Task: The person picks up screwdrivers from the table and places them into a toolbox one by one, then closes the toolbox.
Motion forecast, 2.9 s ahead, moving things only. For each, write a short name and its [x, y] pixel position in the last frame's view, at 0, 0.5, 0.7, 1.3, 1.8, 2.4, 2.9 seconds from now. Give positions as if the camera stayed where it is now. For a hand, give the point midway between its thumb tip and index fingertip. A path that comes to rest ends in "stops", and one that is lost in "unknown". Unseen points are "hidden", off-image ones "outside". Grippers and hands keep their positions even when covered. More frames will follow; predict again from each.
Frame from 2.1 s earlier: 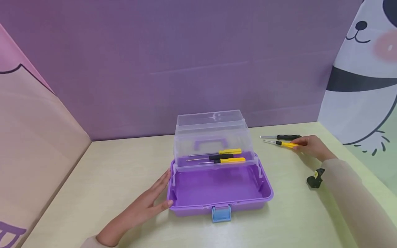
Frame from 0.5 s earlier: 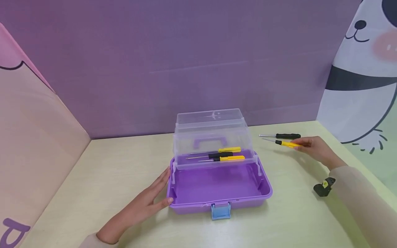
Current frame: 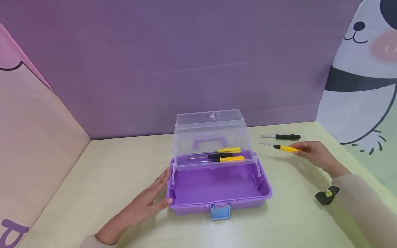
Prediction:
yellow screwdriver with black collar: [280, 147] [280, 148] [279, 148] [275, 148] [268, 148] [260, 144] [254, 142]
right hand: [284, 149] [283, 149] [283, 149] [279, 150] [271, 149] [264, 145] [258, 143]

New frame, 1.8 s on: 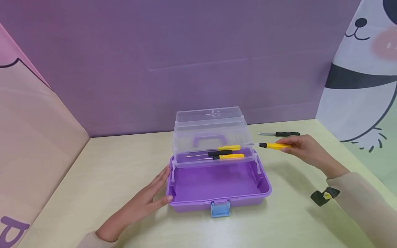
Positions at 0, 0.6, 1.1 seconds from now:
yellow screwdriver with black collar: [268, 145] [260, 142] [254, 140]
right hand: [271, 147] [263, 143] [258, 141]

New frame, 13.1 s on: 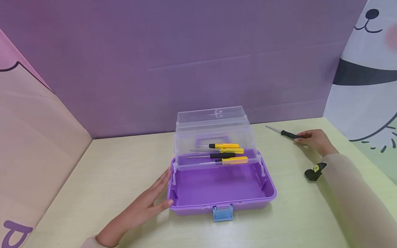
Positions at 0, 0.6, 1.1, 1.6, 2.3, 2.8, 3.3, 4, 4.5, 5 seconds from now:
black-handled screwdriver: [285, 134] [287, 135] [286, 135] [286, 135] [285, 135] [282, 135] [280, 134] [277, 132] [275, 131] [276, 129]

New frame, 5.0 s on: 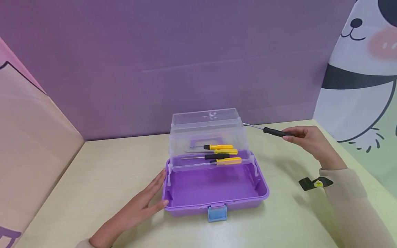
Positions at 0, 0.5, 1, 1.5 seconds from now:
black-handled screwdriver: [269, 130] [266, 133] [260, 136] [251, 140]
right hand: [275, 135] [272, 136] [267, 139] [258, 142]

